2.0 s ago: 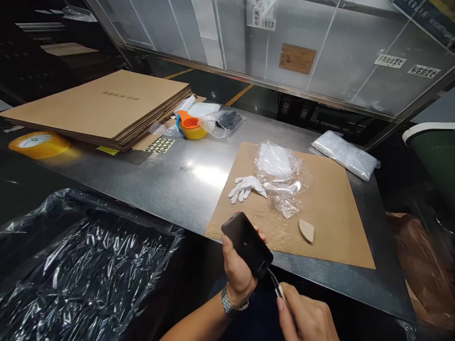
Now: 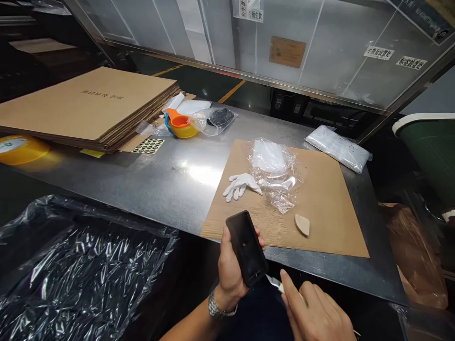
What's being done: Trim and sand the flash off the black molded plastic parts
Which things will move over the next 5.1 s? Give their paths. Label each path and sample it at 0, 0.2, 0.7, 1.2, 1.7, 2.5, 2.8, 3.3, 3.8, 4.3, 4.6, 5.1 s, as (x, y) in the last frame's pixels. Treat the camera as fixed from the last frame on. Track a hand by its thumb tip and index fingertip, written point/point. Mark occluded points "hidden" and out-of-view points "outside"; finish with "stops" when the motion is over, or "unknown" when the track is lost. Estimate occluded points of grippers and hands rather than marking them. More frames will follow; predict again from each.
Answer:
black molded plastic part: (247, 248) (247, 248) (249, 248) (252, 249) (254, 247) (266, 244) (275, 250) (277, 275) (273, 267) (276, 274) (275, 262) (273, 223)
cream utility knife: (286, 290) (286, 290) (287, 287) (289, 287) (286, 285) (325, 231) (333, 239) stops
left hand: (230, 224)/(249, 216) (229, 225)/(246, 213) (233, 224)/(257, 228) (240, 223)/(264, 231) (241, 228)/(255, 216) (262, 220)/(278, 232) (274, 228)/(281, 242) (277, 237)/(290, 261) (269, 234)/(288, 257) (275, 241)/(289, 263) (282, 236)/(287, 245) (271, 213)/(268, 202)
right hand: (287, 296)/(283, 272) (288, 294)/(283, 273) (289, 290)/(284, 270) (293, 291)/(288, 284) (285, 281)/(285, 298) (324, 231)/(322, 224) (270, 273)/(269, 265) (280, 254)/(279, 242) (287, 258)/(288, 235) (287, 246)/(283, 238) (288, 228)/(288, 244) (276, 179)/(279, 176)

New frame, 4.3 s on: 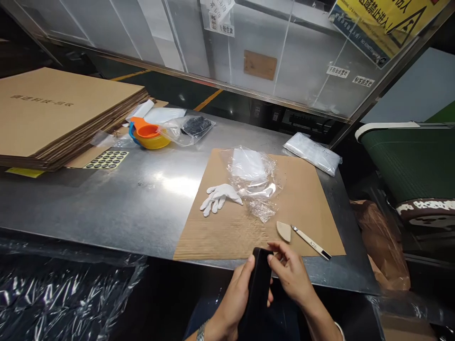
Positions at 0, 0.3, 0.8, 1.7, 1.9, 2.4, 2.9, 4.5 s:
black molded plastic part: (257, 289) (256, 275) (254, 234) (251, 235) (251, 235) (251, 235) (251, 235) (254, 275)
small clear plastic bag: hidden hidden (259, 194) (263, 192) (263, 192) (260, 197) (256, 204) (254, 232)
left hand: (254, 254)/(269, 275) (262, 247)/(268, 255) (252, 222)/(249, 211) (260, 200)/(263, 199) (260, 201)/(264, 199) (256, 180)/(266, 187) (242, 194)/(248, 201) (240, 233)/(244, 235)
right hand: (267, 257)/(263, 248) (267, 237)/(270, 254) (257, 187)/(259, 184) (264, 183)/(263, 183) (267, 177)/(267, 176) (257, 188)/(259, 193) (266, 200)/(263, 207) (262, 287)/(262, 291)

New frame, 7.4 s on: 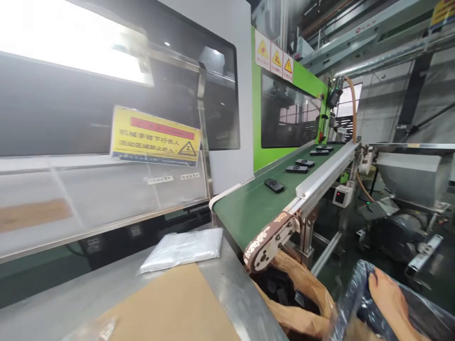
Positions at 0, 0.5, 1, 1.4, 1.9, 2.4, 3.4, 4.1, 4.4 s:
black molded plastic part: (274, 186) (272, 183) outside hidden hidden hidden hidden hidden hidden
right hand: (371, 271)/(369, 267) (264, 181)/(267, 178) unknown

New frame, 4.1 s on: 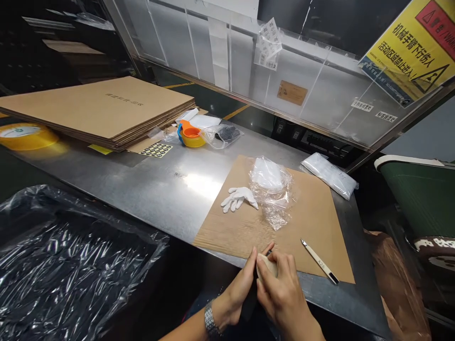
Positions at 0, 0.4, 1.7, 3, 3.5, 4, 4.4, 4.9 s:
black molded plastic part: (252, 294) (251, 266) (258, 290) (238, 243) (236, 243) (237, 244) (231, 243) (220, 246)
cream utility knife: (320, 261) (320, 261) (320, 261) hidden hidden (255, 303) (255, 301) (247, 301)
beige wedge-shaped sanding pad: (267, 267) (250, 306) (289, 238) stops
left hand: (260, 249)/(273, 247) (254, 239)/(264, 258) (271, 287)/(273, 269) (222, 224)/(246, 227) (222, 226)/(232, 213) (223, 228)/(230, 214) (213, 234)/(220, 215) (197, 247)/(203, 221)
right hand: (265, 278)/(255, 256) (251, 316)/(241, 299) (272, 271)/(271, 267) unknown

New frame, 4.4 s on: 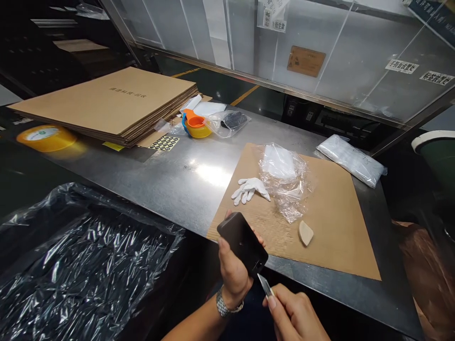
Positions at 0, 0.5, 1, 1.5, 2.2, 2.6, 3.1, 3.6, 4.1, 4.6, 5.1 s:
black molded plastic part: (242, 243) (229, 250) (230, 252) (240, 246) (247, 252) (250, 253) (255, 255) (257, 256) (259, 251) (273, 270) (278, 296)
cream utility knife: (272, 297) (264, 298) (264, 299) (284, 282) (286, 293) (288, 293) (289, 294) (287, 292) (328, 253) (340, 255) (340, 255)
left hand: (221, 235)/(229, 211) (202, 254)/(209, 221) (202, 256)/(209, 222) (221, 229)/(244, 222) (227, 231)/(240, 213) (233, 234)/(242, 217) (245, 227)/(253, 218) (248, 232)/(253, 220) (252, 226)/(270, 239) (271, 241)/(283, 261) (277, 253)/(293, 283)
right hand: (268, 297)/(266, 315) (275, 299)/(266, 281) (276, 300)/(266, 283) (291, 288)/(283, 274) (287, 297)/(282, 276) (289, 295)/(283, 276) (290, 293)/(292, 307) (287, 290)/(289, 306) (323, 248)/(316, 250) (274, 301)/(269, 285) (279, 279)/(279, 260)

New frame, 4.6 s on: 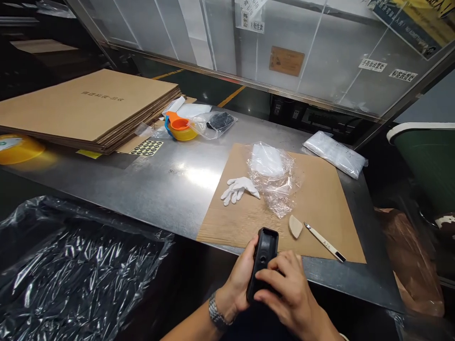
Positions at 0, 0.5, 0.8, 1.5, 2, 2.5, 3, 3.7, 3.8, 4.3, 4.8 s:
black molded plastic part: (262, 263) (268, 287) (271, 291) (271, 297) (269, 276) (258, 270) (265, 271) (265, 268) (265, 270) (267, 274) (267, 276)
cream utility knife: (325, 242) (325, 242) (325, 242) (325, 242) (325, 242) (325, 242) (325, 242) (319, 238) (319, 239) (288, 273) (283, 273)
left hand: (260, 236)/(272, 254) (266, 247)/(283, 274) (270, 251)/(288, 288) (269, 257)/(290, 302) (265, 249)/(272, 245) (253, 241)/(272, 265) (265, 247)/(277, 251) (263, 254)/(259, 232) (265, 260)/(260, 237) (270, 271)/(256, 239) (268, 273)/(255, 243)
right hand: (262, 291)/(259, 277) (268, 270)/(267, 253) (282, 247)/(278, 255) (282, 256)/(274, 255) (278, 252)/(274, 256) (272, 303)/(269, 253) (280, 261)/(279, 239) (315, 236)/(316, 233) (318, 237)/(317, 239) (286, 279)/(279, 255) (283, 277)/(276, 255)

